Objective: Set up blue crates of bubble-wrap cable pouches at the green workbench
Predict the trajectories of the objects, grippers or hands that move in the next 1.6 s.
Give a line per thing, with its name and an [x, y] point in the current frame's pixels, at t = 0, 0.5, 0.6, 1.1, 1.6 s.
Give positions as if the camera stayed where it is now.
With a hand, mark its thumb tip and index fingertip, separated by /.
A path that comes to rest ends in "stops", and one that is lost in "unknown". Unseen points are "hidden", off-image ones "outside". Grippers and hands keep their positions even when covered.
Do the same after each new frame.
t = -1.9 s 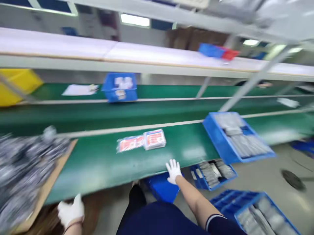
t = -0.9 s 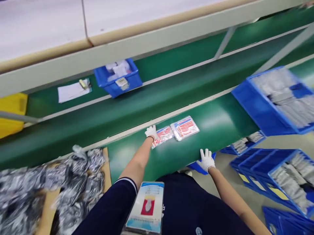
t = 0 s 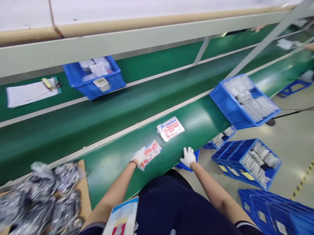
thin stack of red-printed plastic bags: [150, 153] [167, 153] [170, 153] [184, 149] [183, 145]
left hand: [151, 158]/[148, 152] [167, 156]/[165, 156] [168, 155]/[166, 156] [179, 151]/[176, 142] [131, 177]/[123, 171]
right hand: [181, 160]/[184, 149] [171, 155]/[171, 153] [172, 158]/[172, 153] [185, 143]/[183, 144] [191, 119]/[194, 116]

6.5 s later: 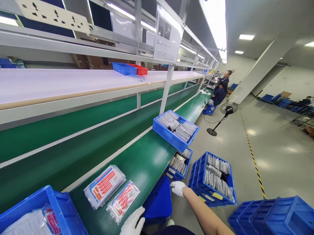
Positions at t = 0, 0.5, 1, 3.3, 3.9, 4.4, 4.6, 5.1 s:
bubble-wrap pouch with black device: hidden [177, 122] [176, 123] [175, 138] [171, 136] stops
left hand: [142, 217]/[147, 208] [148, 207]/[148, 199] [170, 176]/[168, 170] [170, 136]/[171, 133] [164, 133]/[169, 129] [162, 132]/[167, 128] [161, 133]/[167, 129] [159, 135]/[166, 130]

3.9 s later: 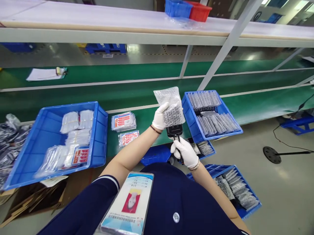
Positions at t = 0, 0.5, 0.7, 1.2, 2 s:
bubble-wrap pouch with black device: [171, 110] [172, 109] [172, 110] [172, 112] [173, 119]
left hand: [169, 104]/[178, 104] [168, 103]/[176, 101] [167, 104]/[176, 102] [162, 104]/[176, 103] unknown
right hand: [174, 140]/[171, 144] [173, 142]/[169, 141] [173, 142]/[169, 142] [172, 142]/[168, 145] [174, 142]/[176, 151]

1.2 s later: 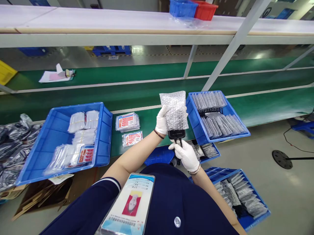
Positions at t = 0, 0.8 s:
bubble-wrap pouch with black device: [175, 114] [176, 120]
right hand: [175, 145]/[171, 147] [177, 144]/[179, 154]

